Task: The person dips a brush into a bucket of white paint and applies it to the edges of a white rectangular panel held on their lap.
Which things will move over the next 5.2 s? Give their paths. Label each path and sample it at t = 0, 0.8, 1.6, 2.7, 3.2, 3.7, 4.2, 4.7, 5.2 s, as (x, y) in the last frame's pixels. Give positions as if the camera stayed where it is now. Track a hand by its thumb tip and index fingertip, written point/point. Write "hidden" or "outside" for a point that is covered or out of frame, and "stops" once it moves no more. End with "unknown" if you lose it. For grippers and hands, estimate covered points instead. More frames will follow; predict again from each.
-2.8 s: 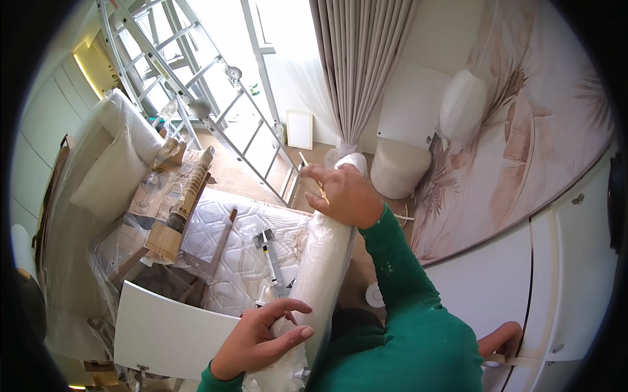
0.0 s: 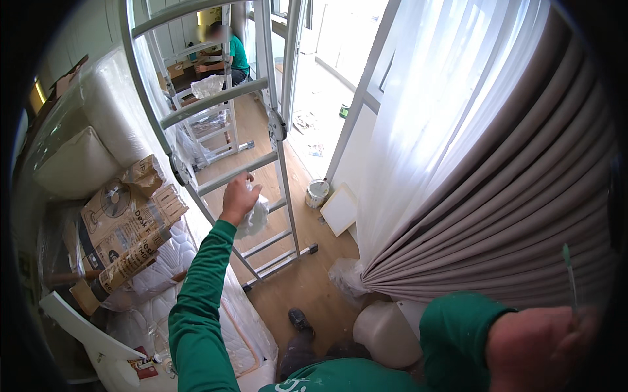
white panel with taped edges: (339, 210) (339, 210) (334, 211) (317, 165) (304, 120) (308, 110) (323, 117) (353, 87) (348, 69)
thin yellow paintbrush: (572, 289) hidden hidden (321, 156) (312, 105) (317, 95) (336, 112) (361, 81) (355, 66)
left hand: (259, 187)/(250, 179) (241, 192)/(240, 182) (225, 212)/(223, 203) (233, 217)/(228, 213) (242, 216)/(237, 215) (249, 198)/(243, 200) (255, 145)/(251, 149) unknown

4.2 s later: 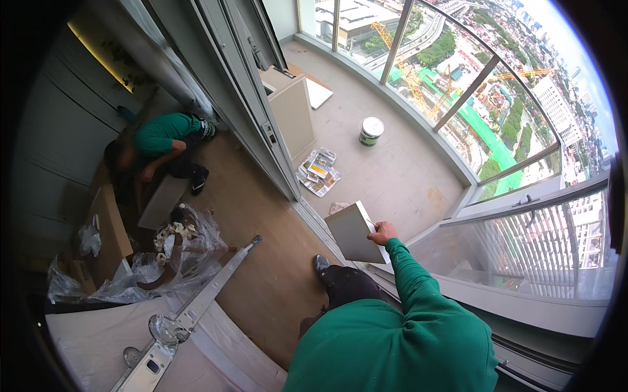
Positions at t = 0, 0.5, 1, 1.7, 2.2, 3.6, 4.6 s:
white panel with taped edges: (354, 235) (402, 176) (381, 113) (323, 110) (345, 135) (390, 175) (393, 202)
open white paint bucket: (357, 299) (357, 299) (357, 299) (357, 299) (357, 299) (357, 299) (336, 277)
thin yellow paintbrush: (373, 226) (413, 164) (393, 115) (329, 92) (338, 128) (353, 283) (339, 277)
right hand: (369, 236)/(372, 232) (414, 177)/(416, 176) (396, 120)/(399, 119) (340, 105)/(334, 105) (343, 122)/(338, 124) (347, 281)/(344, 288) (340, 277)/(336, 277)

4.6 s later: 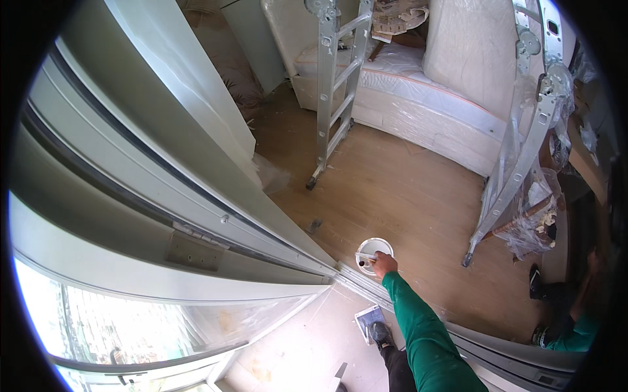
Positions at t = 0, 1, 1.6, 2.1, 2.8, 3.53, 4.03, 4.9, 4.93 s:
white panel with taped edges: (337, 377) outside (377, 374) (386, 370) outside outside outside outside outside
open white paint bucket: (374, 256) outside (390, 390) outside outside stops
thin yellow paintbrush: (370, 258) outside outside (395, 390) (406, 372) outside outside outside outside
crumpled white rag: hidden outside outside (357, 387) outside outside outside outside outside
left hand: outside outside (367, 389)/(356, 389) (370, 379)/(357, 376) outside outside outside outside outside
right hand: (369, 258)/(374, 256) outside outside outside (402, 372)/(394, 376) outside outside outside outside

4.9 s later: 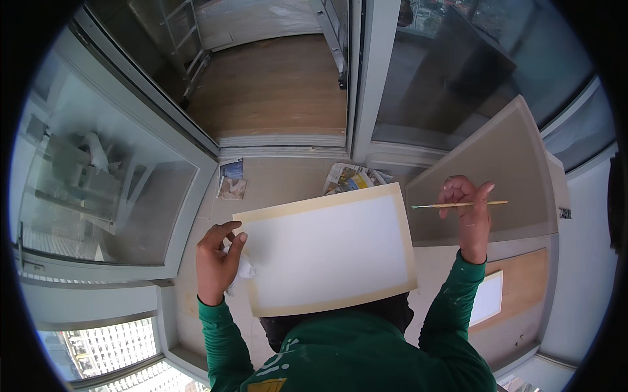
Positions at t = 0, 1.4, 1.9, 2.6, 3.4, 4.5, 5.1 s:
white panel with taped edges: (326, 251) (317, 263) (260, 255) (264, 253) (288, 260) (314, 260) (323, 263)
open white paint bucket: (332, 251) (332, 251) (332, 251) (338, 249) (344, 179) (361, 178) (354, 181)
thin yellow paintbrush: (459, 204) (445, 213) (332, 169) (340, 159) (347, 149) hidden (414, 181)
crumpled white rag: (242, 267) (284, 246) (210, 258) (212, 259) (239, 261) (297, 239) (302, 229)
left hand: (236, 237)/(231, 227) (316, 214)/(292, 211) (213, 211)/(208, 221) (210, 217)/(204, 225) (251, 224)/(236, 227) (330, 217)/(308, 213) (331, 193)/(319, 180)
right hand: (493, 182)/(443, 190) (466, 205)/(440, 202) (329, 173)/(331, 182) (321, 245)/(324, 230) (334, 161)/(346, 169) (382, 165)/(385, 163) (420, 167)/(409, 175)

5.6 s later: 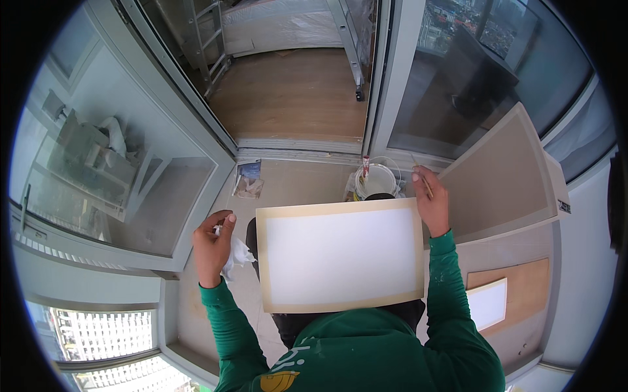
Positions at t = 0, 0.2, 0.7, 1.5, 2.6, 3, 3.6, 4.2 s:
white panel with taped edges: (341, 256) (337, 257) (340, 255) (340, 261) (335, 254) (339, 254) (315, 220) (315, 217)
thin yellow paintbrush: (425, 181) (399, 187) (404, 180) (405, 187) (404, 186) (391, 185) (394, 183) (397, 173)
crumpled white rag: (237, 255) (247, 277) (251, 281) (247, 283) (360, 250) stops
left hand: (234, 216)/(231, 214) (252, 239)/(245, 233) (277, 236)/(269, 213) (256, 231)/(249, 216) (364, 240)/(358, 206) (354, 233)/(351, 204) (570, 300)/(597, 261) unknown
right hand: (415, 176)/(416, 170) (391, 186)/(394, 173) (399, 191)/(400, 180) (399, 192)/(402, 180) (400, 175)/(397, 168) (388, 179)/(387, 171) (391, 178)/(390, 170) (401, 181)/(400, 171)

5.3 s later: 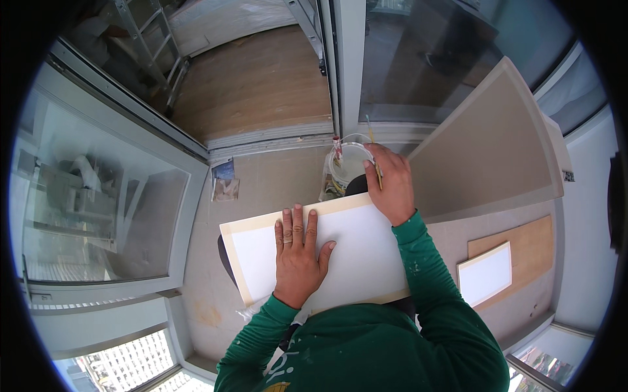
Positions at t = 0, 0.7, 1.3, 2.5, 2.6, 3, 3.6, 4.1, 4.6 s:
white panel with taped edges: (319, 257) (320, 254) (321, 257) (333, 258) (334, 258) (334, 258) (313, 251) (307, 245) (305, 244)
thin yellow paintbrush: (376, 157) (388, 149) (425, 166) (412, 194) (409, 198) (412, 200) (363, 162) (341, 165) hidden
left hand: (328, 243)/(310, 212) (312, 226)/(309, 209) (378, 213)/(383, 187) (386, 190)/(389, 179) (388, 185)/(386, 178) (394, 223)/(400, 196) (321, 189)/(312, 178) (319, 195)/(310, 187) (318, 195)/(310, 186)
right hand: (371, 163)/(369, 147) (385, 155)/(380, 141) (425, 168)/(420, 153) (407, 191)/(403, 179) (403, 194)/(399, 182) (408, 193)/(403, 182) (362, 164)/(361, 160) (347, 175)/(346, 167) (347, 173)/(347, 168)

